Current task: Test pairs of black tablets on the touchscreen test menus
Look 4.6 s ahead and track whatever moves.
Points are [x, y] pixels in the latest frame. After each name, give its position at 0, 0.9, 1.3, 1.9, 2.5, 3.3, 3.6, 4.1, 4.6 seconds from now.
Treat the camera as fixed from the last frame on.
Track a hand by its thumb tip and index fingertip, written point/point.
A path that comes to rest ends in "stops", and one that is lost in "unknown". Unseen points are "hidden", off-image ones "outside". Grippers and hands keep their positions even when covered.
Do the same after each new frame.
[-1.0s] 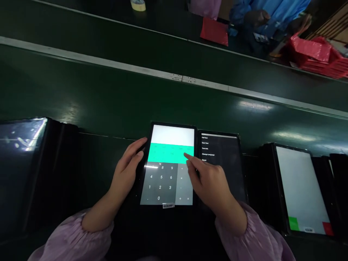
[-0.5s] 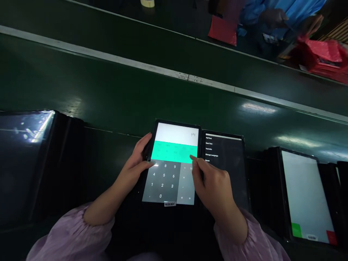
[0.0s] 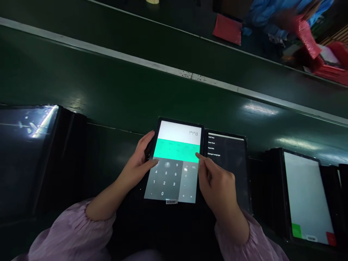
left hand: [159, 155]/[155, 131] [155, 149]/[155, 135] [158, 141]/[158, 128] [157, 141]/[157, 128] [157, 142]/[156, 128] [156, 143]/[156, 129] [156, 142]/[156, 129] [160, 134]/[157, 121] [157, 133]/[157, 123]
right hand: [201, 160]/[192, 155] [224, 158]/[212, 155] [227, 160]/[214, 156] [201, 173]/[189, 170] [205, 160]/[193, 156] [223, 157]/[211, 155] [233, 156]/[221, 161] [243, 159]/[231, 168] [239, 164]/[224, 166]

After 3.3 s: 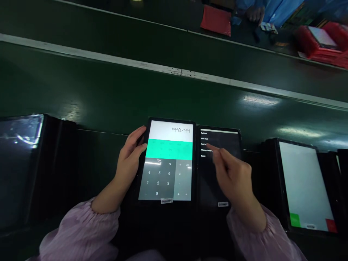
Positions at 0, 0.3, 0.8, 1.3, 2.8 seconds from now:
left hand: [146, 143]/[146, 129] [146, 142]/[146, 129] [150, 134]/[147, 120] [147, 133]/[147, 123] [148, 130]/[148, 119]
right hand: [214, 152]/[203, 151] [224, 150]/[214, 156] [234, 152]/[224, 162] [231, 158]/[217, 161] [229, 146]/[219, 143]

